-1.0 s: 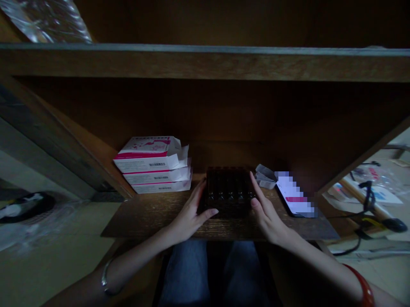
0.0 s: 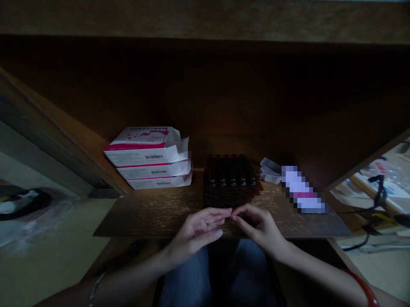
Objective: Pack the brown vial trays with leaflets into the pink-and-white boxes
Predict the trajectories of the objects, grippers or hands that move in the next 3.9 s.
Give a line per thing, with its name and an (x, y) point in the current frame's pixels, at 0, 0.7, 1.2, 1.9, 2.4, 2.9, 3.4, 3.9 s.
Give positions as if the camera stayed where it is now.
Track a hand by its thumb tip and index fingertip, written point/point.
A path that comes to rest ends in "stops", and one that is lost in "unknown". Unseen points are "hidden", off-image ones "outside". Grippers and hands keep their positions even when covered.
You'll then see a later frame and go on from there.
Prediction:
left hand: (223, 233)/(230, 215) (225, 236)/(221, 219) (231, 249)/(215, 241) (232, 253)/(217, 246) (236, 257)/(218, 254) (233, 249)/(220, 247) (217, 233)/(219, 229) (229, 198)/(228, 165)
right hand: (233, 219)/(230, 219) (235, 234)/(224, 235) (242, 255)/(240, 244) (243, 260)/(234, 254) (238, 258)/(230, 254) (241, 249)/(234, 252) (253, 230)/(243, 223) (237, 199)/(233, 168)

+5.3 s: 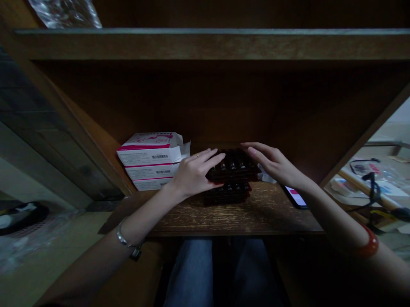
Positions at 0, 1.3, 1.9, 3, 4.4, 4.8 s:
bundle of brown vial trays: (232, 165) (238, 149) (231, 153) (237, 151) (232, 151) (230, 159)
left hand: (223, 180)/(224, 155) (231, 168)/(221, 137) (222, 166)/(222, 149) (225, 162)/(218, 144) (223, 150)/(225, 145) (231, 173)/(227, 158)
right hand: (245, 154)/(239, 147) (246, 165)/(247, 142) (260, 172)/(241, 152) (245, 166)/(242, 151) (241, 160)/(239, 147) (237, 174)/(236, 151)

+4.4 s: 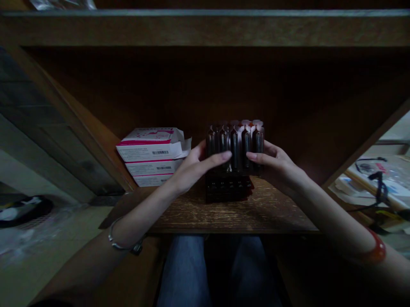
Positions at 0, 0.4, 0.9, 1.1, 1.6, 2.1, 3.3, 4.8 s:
bundle of brown vial trays: (235, 148) (232, 156) (232, 158) (231, 158) (228, 152) (231, 162) (231, 162) (246, 135)
folded white leaflet: hidden hidden (271, 165) (271, 165) (272, 144) (251, 162) (245, 166) (267, 130)
left hand: (226, 146)/(228, 141) (233, 170)/(229, 154) (233, 174)/(228, 161) (233, 174)/(229, 161) (232, 164)/(226, 154) (226, 147)/(231, 154) (241, 161)/(234, 154) (175, 158)/(179, 122)
right hand: (244, 156)/(243, 143) (239, 171)/(239, 147) (272, 169)/(269, 168) unknown

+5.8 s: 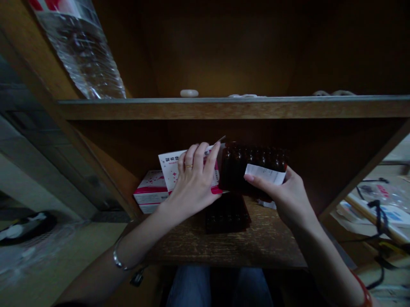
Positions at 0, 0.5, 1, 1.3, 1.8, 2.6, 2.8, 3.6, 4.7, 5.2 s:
bundle of brown vial trays: (252, 171) (256, 170) (251, 179) (248, 183) (248, 185) hidden hidden hidden hidden hidden
folded white leaflet: (265, 176) (268, 177) (261, 190) (257, 191) (254, 184) hidden hidden hidden hidden hidden
pink-and-white box: (190, 172) (192, 176) (193, 178) (198, 180) (202, 186) (212, 185) (212, 183) (223, 188) (227, 170) (224, 179)
left hand: (223, 184)/(218, 145) (222, 189)/(222, 152) (222, 192)/(226, 154) (224, 194)/(233, 160) (234, 202)/(237, 162) (245, 201)/(244, 160) (240, 198)/(241, 158) (244, 200)/(252, 158) (220, 159)/(224, 161) (221, 168)/(225, 172)
right hand: (245, 175)/(256, 165) (247, 176)/(260, 165) (241, 188)/(254, 172) (240, 192)/(246, 174) (237, 190)/(244, 170) (244, 187)/(246, 182) (247, 196)/(239, 187) (249, 195)/(255, 165) (237, 163)/(232, 157) (229, 177)/(226, 180)

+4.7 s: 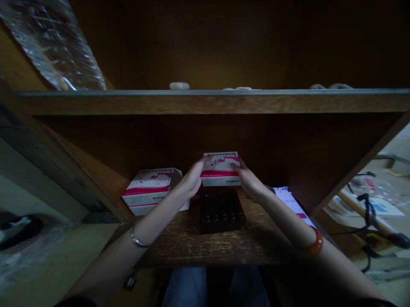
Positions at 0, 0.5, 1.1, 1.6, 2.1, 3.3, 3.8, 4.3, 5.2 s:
bundle of brown vial trays: (221, 208) (221, 208) (221, 208) (223, 209) (219, 202) (221, 197) (224, 185) (227, 174) (223, 178)
pink-and-white box: (221, 168) (218, 177) stops
left hand: (213, 157)/(217, 159) (215, 166)/(219, 170) (228, 202)/(226, 183) (219, 229)/(223, 193) (216, 213)/(218, 191) (219, 215)/(213, 188) (216, 180)/(216, 175) (220, 194)/(213, 166) (201, 187)/(210, 172)
right hand: (231, 160)/(226, 155) (223, 175)/(221, 178) (227, 196)/(219, 174) (236, 227)/(217, 191) (229, 216)/(219, 189) (231, 217)/(229, 187) (233, 182)/(231, 180) (237, 189)/(237, 172) (258, 178)/(233, 173)

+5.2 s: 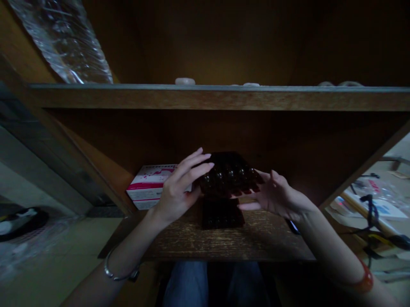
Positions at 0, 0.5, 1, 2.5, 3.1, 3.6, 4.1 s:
bundle of brown vial trays: (227, 174) (234, 180) (223, 183) (228, 177) (224, 171) (221, 174) (222, 176)
left hand: (205, 182)/(215, 168) (209, 170)/(218, 167) (221, 200)/(215, 177) (225, 185)/(218, 172) (219, 174)/(217, 168) (217, 176)/(215, 170) (217, 177)/(215, 170)
right hand: (262, 175)/(237, 169) (241, 176)/(238, 173) (234, 202)/(234, 169) (239, 186)/(233, 174) (271, 198)/(267, 196) (271, 186)/(265, 188) unknown

